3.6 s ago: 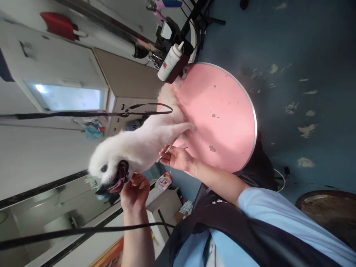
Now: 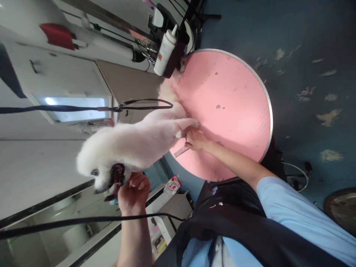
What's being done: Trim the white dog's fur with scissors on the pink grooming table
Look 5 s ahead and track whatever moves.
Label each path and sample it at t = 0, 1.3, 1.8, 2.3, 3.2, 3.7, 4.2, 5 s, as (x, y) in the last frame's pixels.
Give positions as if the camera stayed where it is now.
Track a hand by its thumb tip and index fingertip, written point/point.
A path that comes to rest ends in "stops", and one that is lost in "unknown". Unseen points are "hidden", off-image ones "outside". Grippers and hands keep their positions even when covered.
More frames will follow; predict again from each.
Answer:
metal grooming scissors: (185, 136) (192, 127) (193, 129) (192, 126) (184, 143) (175, 134) (154, 123) (146, 121)
fluffy white dog: (138, 142) (139, 148) (145, 148) (146, 149) (137, 142) (135, 144) (137, 144) (139, 145)
left hand: (132, 175)/(127, 182) (140, 178)/(137, 187) (142, 176)/(141, 190) (144, 176)/(143, 185) (145, 170)/(144, 175) (149, 172)/(144, 172) (148, 171)/(144, 173) (146, 171)/(145, 173)
right hand: (186, 141)/(186, 137) (201, 130)/(192, 128) (203, 128)/(193, 129) (202, 127)/(189, 128) (190, 154)/(185, 149) (185, 145)/(179, 139) (171, 125)/(164, 130) (160, 117)/(158, 126)

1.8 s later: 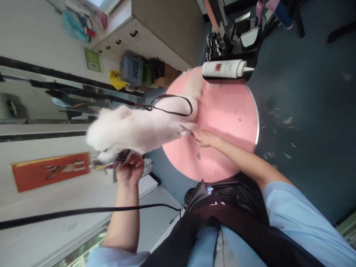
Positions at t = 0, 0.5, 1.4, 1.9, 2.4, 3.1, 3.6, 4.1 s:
metal grooming scissors: (189, 132) (190, 130) (176, 142) (176, 136) (168, 125) (163, 117) (171, 127) (174, 131)
left hand: (131, 153)/(124, 161) (132, 152)/(128, 159) (136, 150)/(133, 153) (139, 154)/(134, 150) (138, 153)/(134, 150) (137, 151)/(134, 151) (135, 152)/(133, 156) (138, 153)/(135, 156)
right hand: (196, 139)/(189, 131) (197, 138)/(187, 130) (174, 152)/(174, 146) (177, 150)/(176, 141) (180, 141)/(171, 133) (178, 131)/(169, 127) (177, 143)/(172, 133) (179, 148)/(174, 137)

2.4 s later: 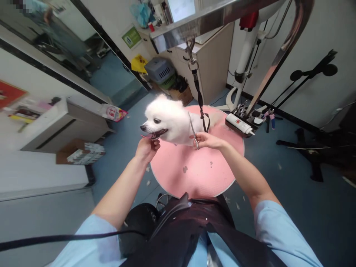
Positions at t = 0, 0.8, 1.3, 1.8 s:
right hand: (196, 149)/(190, 140) (200, 141)/(192, 135) (192, 149)/(189, 140) (187, 153)/(187, 143)

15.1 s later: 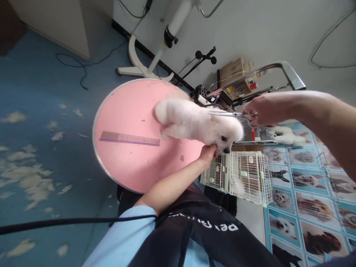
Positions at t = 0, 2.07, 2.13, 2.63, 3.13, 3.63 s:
metal grooming scissors: (234, 115) hidden (233, 117) (234, 121) (224, 117) (217, 133)
left hand: (216, 125)/(214, 132) (215, 147)/(210, 151) (215, 147)/(210, 151) (212, 145)/(209, 150) (206, 142)/(206, 143) (188, 141)/(195, 143)

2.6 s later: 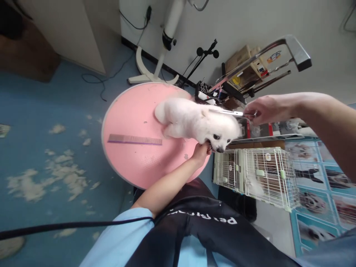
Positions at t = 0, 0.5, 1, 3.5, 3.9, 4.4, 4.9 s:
metal grooming scissors: (233, 113) (223, 110) (218, 128) hidden (178, 143) (173, 141) (196, 137)
fluffy white dog: (197, 123) (201, 125) (192, 124) (208, 119) (204, 119) (198, 118) (197, 114)
left hand: (212, 141)/(208, 147) (205, 138)/(204, 139) (184, 138)/(191, 139) (202, 136)/(199, 136) (202, 134)/(196, 136) (198, 134)/(196, 135) (197, 135)/(198, 130)
right hand: (252, 124)/(249, 121) (234, 123)/(232, 120) (219, 142)/(217, 136) unknown

